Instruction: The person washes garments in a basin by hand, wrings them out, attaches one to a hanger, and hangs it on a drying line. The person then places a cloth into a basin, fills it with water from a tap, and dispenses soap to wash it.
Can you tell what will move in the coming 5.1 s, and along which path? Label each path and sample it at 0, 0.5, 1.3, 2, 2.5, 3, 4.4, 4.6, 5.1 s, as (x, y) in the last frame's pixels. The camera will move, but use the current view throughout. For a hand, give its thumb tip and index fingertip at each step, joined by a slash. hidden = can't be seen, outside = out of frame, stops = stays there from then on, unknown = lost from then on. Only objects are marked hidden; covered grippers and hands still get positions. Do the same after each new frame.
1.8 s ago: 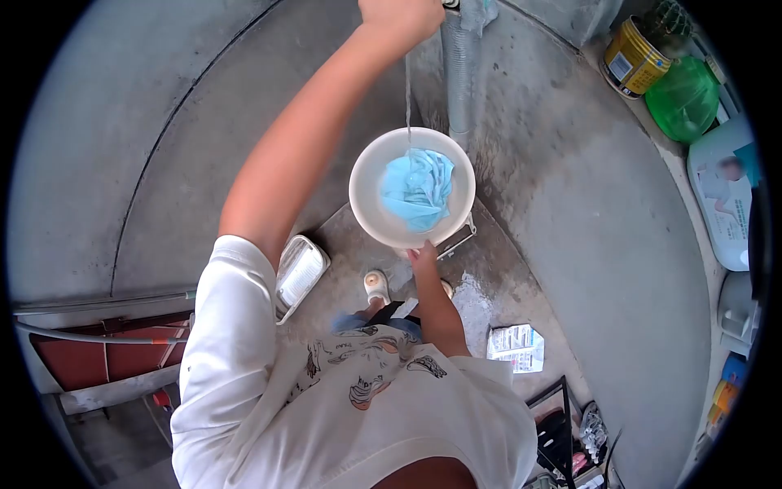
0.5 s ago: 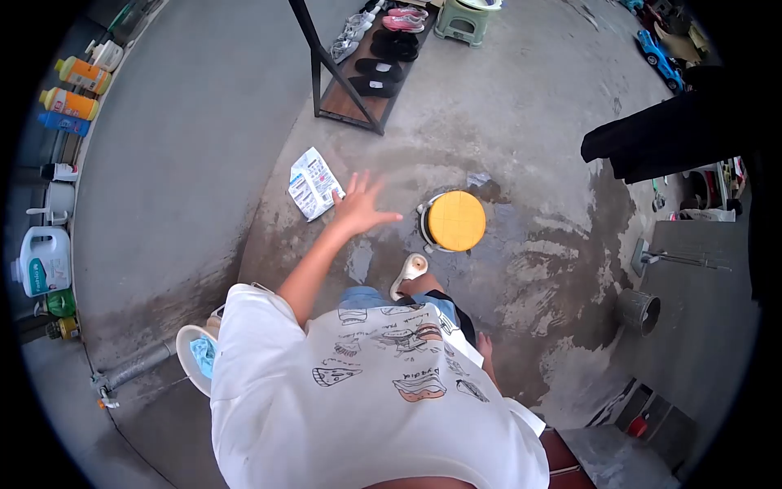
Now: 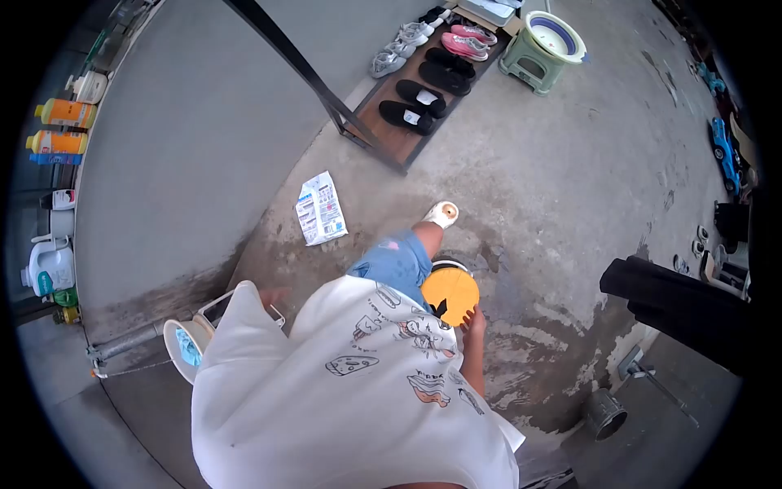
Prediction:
left hand: (303, 274)/(295, 272) (310, 320)/(311, 315) (118, 293)/(117, 294) unknown
right hand: (476, 305)/(472, 307) (474, 264)/(474, 263) (235, 231)/(240, 233) (38, 275)/(28, 261) unknown

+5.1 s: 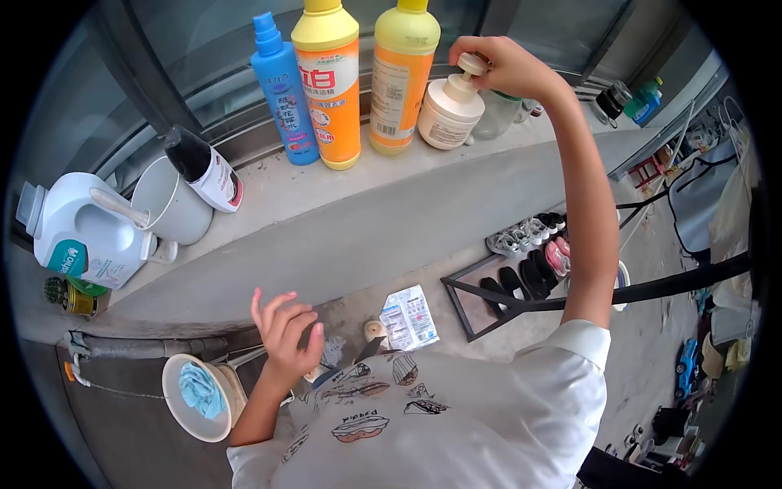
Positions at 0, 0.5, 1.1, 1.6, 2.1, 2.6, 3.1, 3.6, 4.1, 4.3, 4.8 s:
white pump bottle: (450, 110) (504, 131) (501, 149) (501, 155) (462, 109) (441, 109) stops
left hand: (313, 324)/(310, 320) (433, 228)/(434, 211) (462, 196)/(476, 179) (467, 205)/(473, 185) (383, 264)/(393, 260) (304, 321)/(315, 318) (206, 372)/(211, 368) (101, 424)/(100, 422) (75, 382)/(70, 379) stops
right hand: (478, 81)/(459, 61) (525, 75)/(533, 65) (524, 84)/(562, 81) (528, 81)/(563, 86) (496, 73)/(482, 56) (466, 80)/(442, 41) (268, 328)/(253, 316) (210, 402)/(204, 380) (210, 414)/(205, 391) (214, 420)/(209, 398) (235, 435)/(233, 414)

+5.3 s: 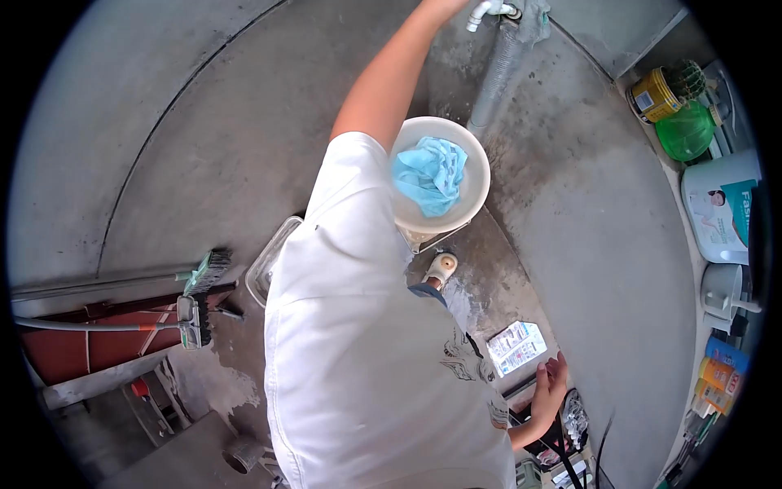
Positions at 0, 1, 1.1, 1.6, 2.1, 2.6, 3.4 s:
left hand: outside (432, 452)/(437, 444) (423, 441)/(431, 435) (488, 292)/(488, 279) (487, 459)/(488, 452) (499, 480)/(499, 475) outside
right hand: (542, 367)/(559, 354) outside outside (386, 463)/(382, 457) (397, 435)/(393, 429) outside outside

